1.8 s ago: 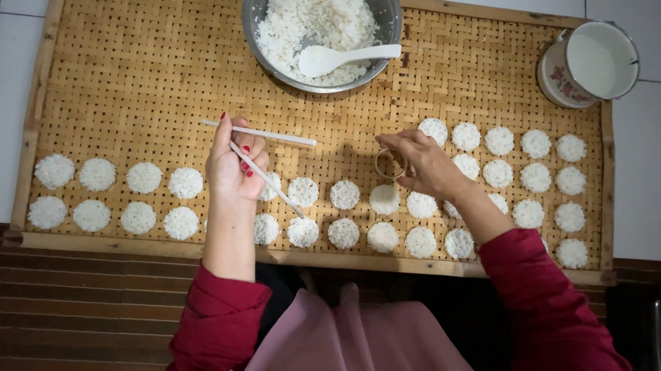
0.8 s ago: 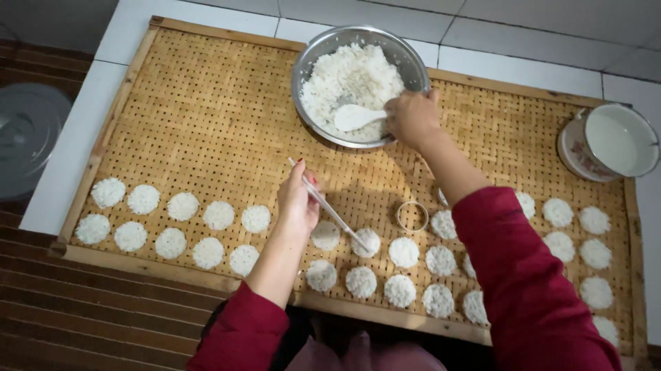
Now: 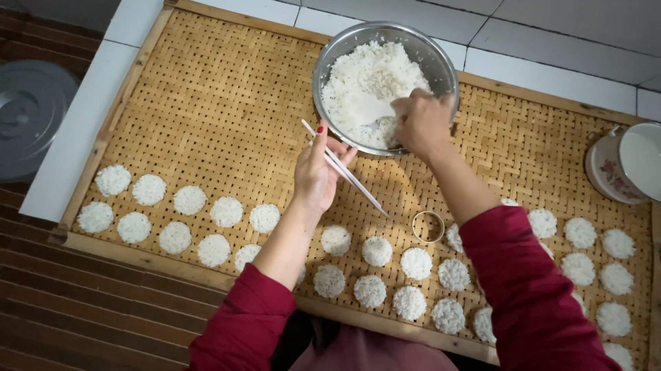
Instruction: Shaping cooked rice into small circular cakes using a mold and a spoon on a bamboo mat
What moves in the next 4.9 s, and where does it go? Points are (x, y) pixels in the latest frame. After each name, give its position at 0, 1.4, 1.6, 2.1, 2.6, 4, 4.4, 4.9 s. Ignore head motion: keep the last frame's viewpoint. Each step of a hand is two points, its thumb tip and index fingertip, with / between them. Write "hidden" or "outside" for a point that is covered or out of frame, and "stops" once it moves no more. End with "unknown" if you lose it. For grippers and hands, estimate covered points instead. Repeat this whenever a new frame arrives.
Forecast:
white plastic rice spoon: (380, 109) (374, 116) (382, 126) (397, 132) (447, 163) (463, 213) (462, 220) (416, 124)
white chopstick: (346, 171) (347, 174) (346, 175) (347, 174) (348, 185) (413, 203) (413, 203) (394, 196)
white chopstick: (345, 167) (345, 169) (345, 170) (345, 169) (347, 177) (408, 199) (409, 199) (390, 191)
left hand: (320, 127)/(338, 146) (316, 132)/(334, 152) (314, 131)/(333, 151) (312, 131)/(333, 150) (311, 137)/(337, 146) (408, 191)/(413, 198) (409, 194)/(416, 200) (384, 182)/(396, 186)
right hand: (406, 118)/(399, 117) (402, 129)/(390, 118) (409, 139)/(398, 127) (427, 150)/(419, 134) (473, 191)/(470, 174) (492, 252)/(482, 230) (498, 253)/(485, 235) (444, 149)/(437, 134)

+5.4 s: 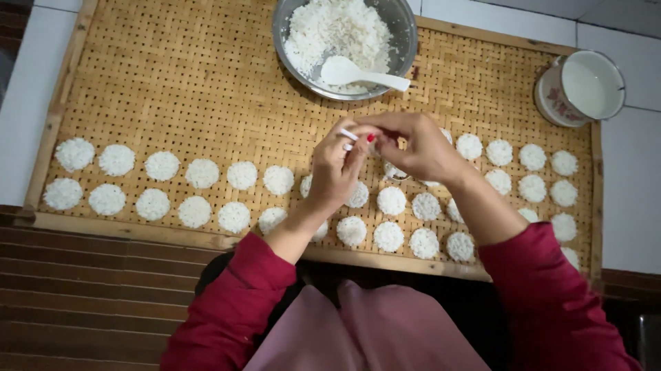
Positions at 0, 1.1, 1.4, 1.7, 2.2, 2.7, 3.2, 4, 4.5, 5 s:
white chopstick: (348, 147) (373, 162) (377, 164) (378, 163) (383, 212) (373, 175) (371, 158) (376, 157) (373, 149) (379, 155)
white chopstick: (362, 141) (440, 185) (448, 177) (456, 181) (399, 204) (435, 198) (423, 186) (437, 180) (440, 165) (452, 172)
left hand: (369, 135)/(377, 133) (378, 151)/(381, 154) (381, 156)/(386, 159) (380, 151)/(385, 155) (378, 152)/(386, 167) (375, 149)/(384, 154) (374, 145)/(376, 149) (377, 148)/(379, 152) (371, 143)/(373, 147) (379, 151)/(380, 156)
right hand: (381, 145)/(357, 125) (437, 184)/(432, 181) (446, 178)/(440, 171) (460, 186)/(455, 177) (402, 218)/(394, 204) (435, 194)/(429, 190) (418, 187)/(412, 181) (437, 178)/(429, 173) (437, 165)/(430, 158) (449, 170)/(439, 167)

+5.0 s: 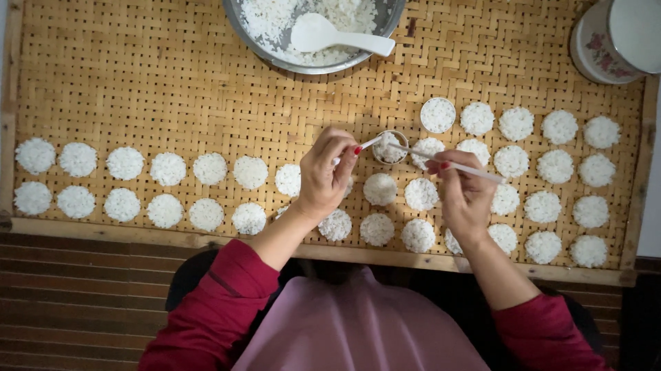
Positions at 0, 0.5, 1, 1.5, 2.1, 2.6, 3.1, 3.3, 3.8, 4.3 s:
white chopstick: (447, 163) (434, 162) (434, 162) (429, 161) (438, 159) (427, 168) (440, 171) (436, 172) (445, 165) (440, 159)
left hand: (357, 145)/(360, 149) (362, 148)/(361, 155) (362, 150)/(361, 156) (358, 148)/(359, 156) (363, 151)/(362, 157) (363, 154)/(363, 161) (366, 155)/(364, 163) stops
right hand: (445, 160)/(433, 157) (429, 160)/(423, 154) (439, 163)/(423, 155) (431, 162)/(418, 152) (439, 161)/(427, 155) (429, 167)/(417, 164) (444, 169)/(427, 167) (433, 171)/(420, 169) (447, 164)/(429, 164) (440, 160)/(429, 157)

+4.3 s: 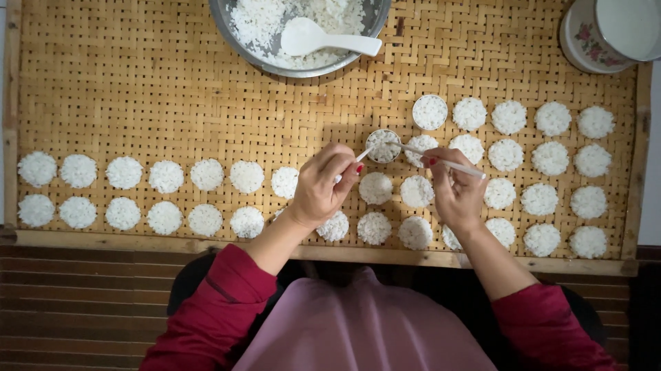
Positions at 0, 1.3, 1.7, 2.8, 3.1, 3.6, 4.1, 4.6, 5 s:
white chopstick: (436, 159) (424, 161) (419, 168) (430, 172) (429, 174) (442, 168) (440, 169) (451, 163) (437, 163)
right hand: (436, 160)/(424, 157) (420, 163)/(414, 160) (416, 168)/(408, 166) (426, 170)/(416, 168) (427, 175)/(416, 174) (446, 170)/(430, 169) (442, 170)/(426, 165) (446, 160)/(434, 159) (435, 162)/(424, 162)

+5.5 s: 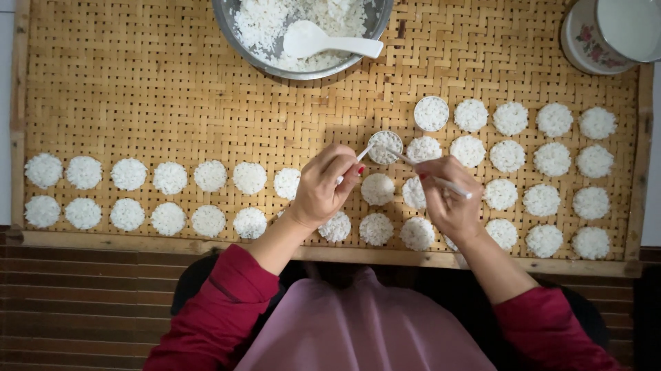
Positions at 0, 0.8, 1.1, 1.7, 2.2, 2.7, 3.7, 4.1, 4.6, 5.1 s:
white chopstick: (426, 171) (420, 173) (413, 172) (425, 170) (435, 174) (420, 171) (429, 179) (442, 174) (441, 173) (455, 169)
right hand: (429, 172)/(418, 171) (416, 173)/(409, 170) (411, 173)/(404, 171) (425, 171)/(418, 171) (433, 172)/(426, 174) (418, 172)/(410, 169) (426, 179)/(416, 179) (436, 169)/(425, 168) (438, 168)/(428, 167) (456, 167)/(443, 168)

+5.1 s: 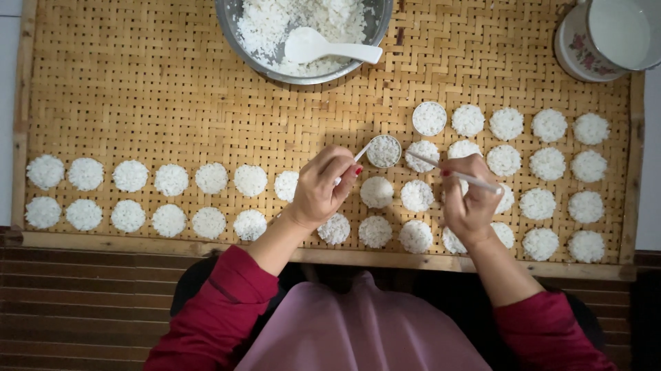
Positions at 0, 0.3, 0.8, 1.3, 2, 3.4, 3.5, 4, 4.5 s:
small ring mold: (429, 118) (429, 118) (429, 118) (429, 118) (429, 118) (436, 109) (435, 109) (435, 109) (431, 101)
white chopstick: (353, 163) (357, 163) (378, 170) (343, 152) (353, 153) (354, 151) stops
white chopstick: (452, 171) (459, 171) (419, 224) (351, 154) (356, 153) (357, 150) stops
left hand: (360, 164)/(357, 168) (367, 168)/(376, 160) (388, 179)/(406, 170) (348, 146)/(351, 130) (345, 139)/(346, 128) (345, 135)/(346, 127) stops
right hand: (453, 169)/(440, 170) (458, 173)/(444, 168) (405, 213)/(399, 204) (439, 129)/(463, 94) (409, 142)/(385, 117) (427, 121)/(451, 80) (426, 118)/(453, 80) (426, 123)/(451, 80) (421, 111)/(450, 65)

